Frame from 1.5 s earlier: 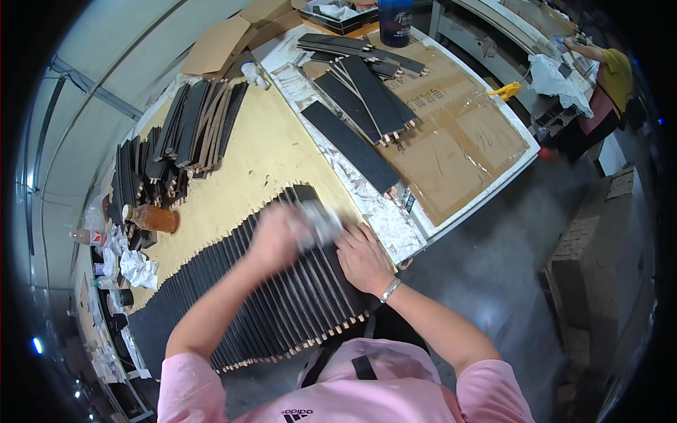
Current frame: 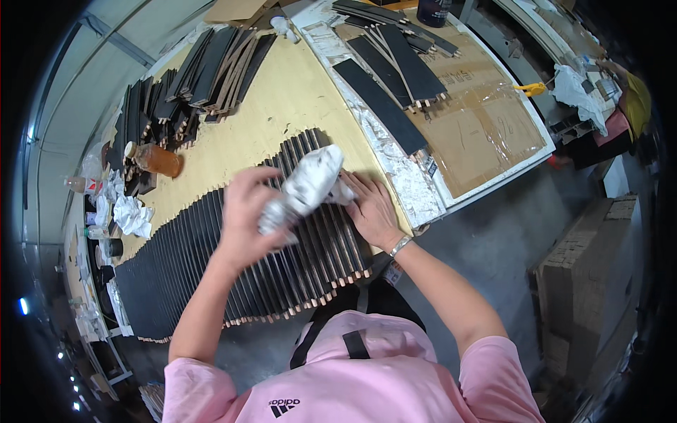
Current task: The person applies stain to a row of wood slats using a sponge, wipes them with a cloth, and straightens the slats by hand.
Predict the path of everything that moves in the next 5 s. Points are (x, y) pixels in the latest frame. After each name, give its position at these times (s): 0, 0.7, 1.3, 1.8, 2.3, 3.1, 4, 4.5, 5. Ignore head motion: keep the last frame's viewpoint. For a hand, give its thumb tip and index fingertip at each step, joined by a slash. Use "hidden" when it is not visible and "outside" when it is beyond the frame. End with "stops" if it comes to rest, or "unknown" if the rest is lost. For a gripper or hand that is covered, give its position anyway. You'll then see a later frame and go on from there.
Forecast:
stained white wiping cloth: (307, 188) (264, 138) (283, 145) (267, 182) (303, 246) (374, 256) (353, 213) (337, 162) (309, 201)
left hand: (286, 230)/(275, 209) (264, 138)/(264, 123) (285, 141)/(289, 134) (270, 192)/(270, 174) (278, 277)/(298, 276) (338, 256)/(365, 250) (339, 247)/(359, 239) (322, 187)/(338, 176) (298, 238)/(314, 216)
right hand: (346, 203)/(343, 173) (345, 201)/(340, 172) (343, 268)/(370, 245) (342, 271)/(373, 252) (297, 294)/(333, 269) (336, 274)/(369, 257) (352, 258)/(364, 247) (348, 257)/(361, 244) (347, 179)/(342, 155)

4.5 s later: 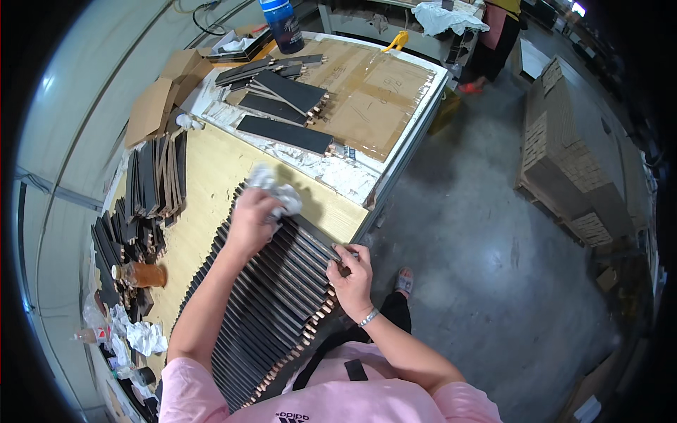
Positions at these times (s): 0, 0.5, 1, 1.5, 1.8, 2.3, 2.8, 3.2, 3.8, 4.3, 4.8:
stained white wiping cloth: (273, 194) (270, 237) (307, 262) (304, 264) (267, 308) (218, 292) (201, 295) (207, 311) (264, 294) (197, 264) (226, 237)
left hand: (274, 220)/(280, 203) (280, 271)/(280, 246) (338, 260)/(337, 248) (344, 255)/(341, 252) (266, 320)/(253, 314) (216, 305)/(203, 294) (228, 318)/(212, 305) (212, 334)/(198, 327) (273, 323)/(277, 302) (195, 256)/(187, 236) (220, 231)/(221, 219)
right hand: (329, 264)/(333, 248) (290, 203)/(276, 188) (254, 218)/(240, 199) (253, 221)/(239, 201) (253, 221)/(239, 202) (244, 233)/(234, 214) (300, 235)/(285, 209) (316, 228)/(303, 206) (318, 344)/(303, 336) (313, 340)/(302, 333) (324, 334)/(334, 321)

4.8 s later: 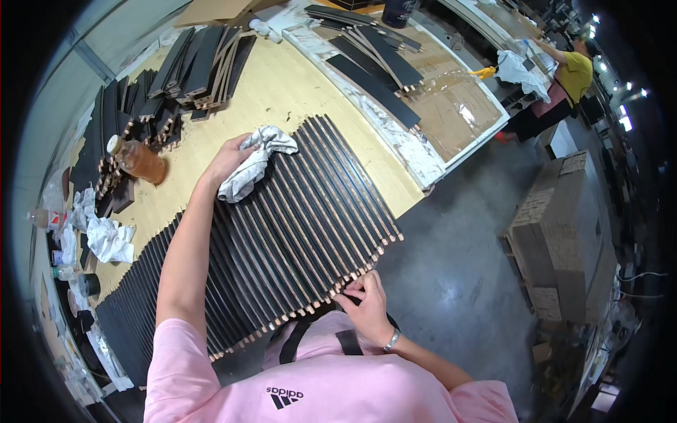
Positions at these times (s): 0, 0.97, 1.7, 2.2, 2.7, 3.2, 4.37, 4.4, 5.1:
stained white wiping cloth: (255, 159) (213, 171) (207, 203) (214, 174) (248, 286) (219, 250) (154, 263) (141, 261) (193, 254)
left hand: (252, 149)/(257, 138) (240, 202)/(240, 183) (215, 208)/(212, 205) (226, 203)/(232, 182) (229, 310)/(243, 294) (216, 282)/(222, 260) (166, 276)/(167, 263) (147, 257)/(144, 241) (189, 270)/(194, 261)
right hand: (336, 296)/(353, 286) (316, 306)/(306, 295) (309, 313)/(298, 298) (305, 327)/(284, 310) (295, 344)/(268, 331) (288, 340)/(254, 332) (271, 348)/(246, 327) stops

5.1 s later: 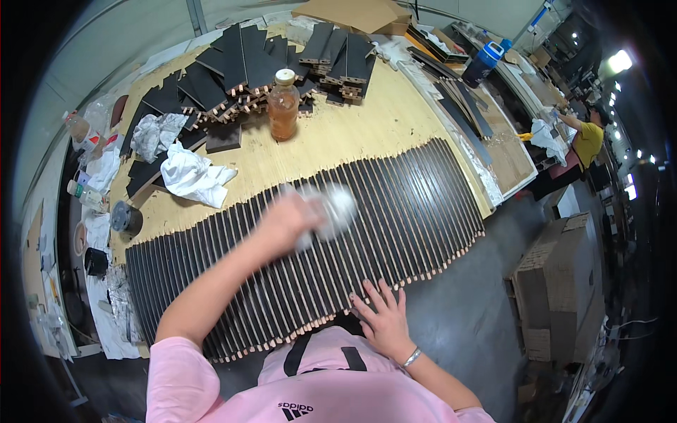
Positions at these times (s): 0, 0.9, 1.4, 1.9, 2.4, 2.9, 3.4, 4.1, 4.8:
stained white wiping cloth: (325, 211) (305, 217) (320, 218) (200, 265) (224, 281) (165, 269) (188, 208) (192, 185) (179, 228)
left hand: (308, 228)/(327, 218) (289, 233)/(299, 216) (297, 239)/(311, 226) (219, 263)/(217, 254) (233, 306)/(232, 291) (158, 292)/(159, 273) (199, 228)/(203, 212) (193, 214)/(201, 202) (184, 250)/(188, 237)
right hand: (363, 324)/(353, 299) (359, 318)/(340, 298) (358, 317)/(336, 304) (358, 317)/(337, 305) (361, 316)/(337, 303) (350, 329)/(329, 305) (263, 361)/(248, 340) stops

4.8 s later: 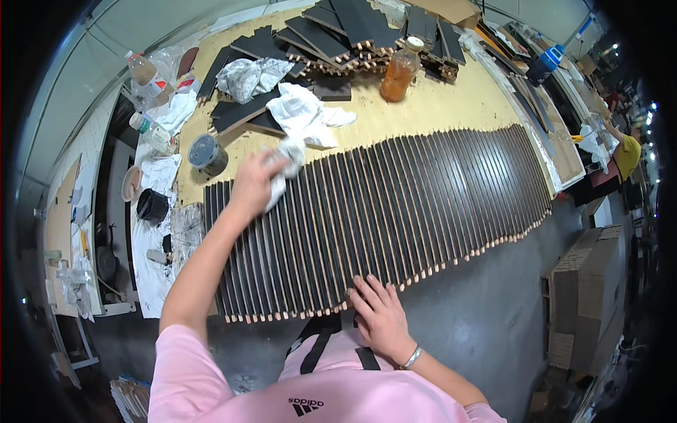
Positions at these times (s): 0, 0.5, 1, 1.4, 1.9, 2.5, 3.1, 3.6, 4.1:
stained white wiping cloth: (282, 167) (281, 234) (277, 298) (276, 312) (270, 297) (266, 244) (249, 145) (249, 166) (258, 256)
left hand: (283, 192)/(292, 178) (269, 265)/(287, 253) (275, 321)/(289, 307) (280, 330)/(291, 323) (243, 295)/(257, 285) (248, 254)/(271, 252) (236, 138)/(253, 126) (241, 158)/(256, 149) (226, 201)/(241, 189)
right hand: (361, 316)/(350, 291) (359, 313)/(350, 291) (359, 313)/(350, 290) (359, 315)/(348, 291) (331, 322)/(328, 291) (275, 327)/(267, 301) (256, 324)/(250, 294) (255, 317)/(251, 292) (256, 316)/(254, 295)

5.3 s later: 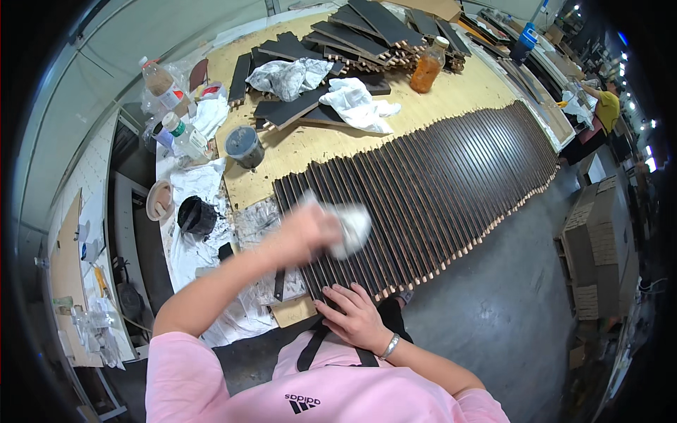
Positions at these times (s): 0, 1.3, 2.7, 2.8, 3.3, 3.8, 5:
stained white wiping cloth: (338, 227) (296, 159) (376, 186) (332, 139) (320, 182) (296, 269) (378, 203)
left hand: (315, 240)/(334, 235) (291, 153)/(304, 144) (359, 196)/(377, 194) (346, 158)/(360, 148) (304, 197)/(319, 178) (292, 290)/(314, 265) (371, 214)/(389, 204)
right hand: (326, 320)/(317, 302) (339, 314)/(342, 276) (343, 315)/(345, 280) (346, 314)/(349, 279) (372, 297)/(373, 265) (372, 295)/(374, 262) (377, 291)/(385, 253)

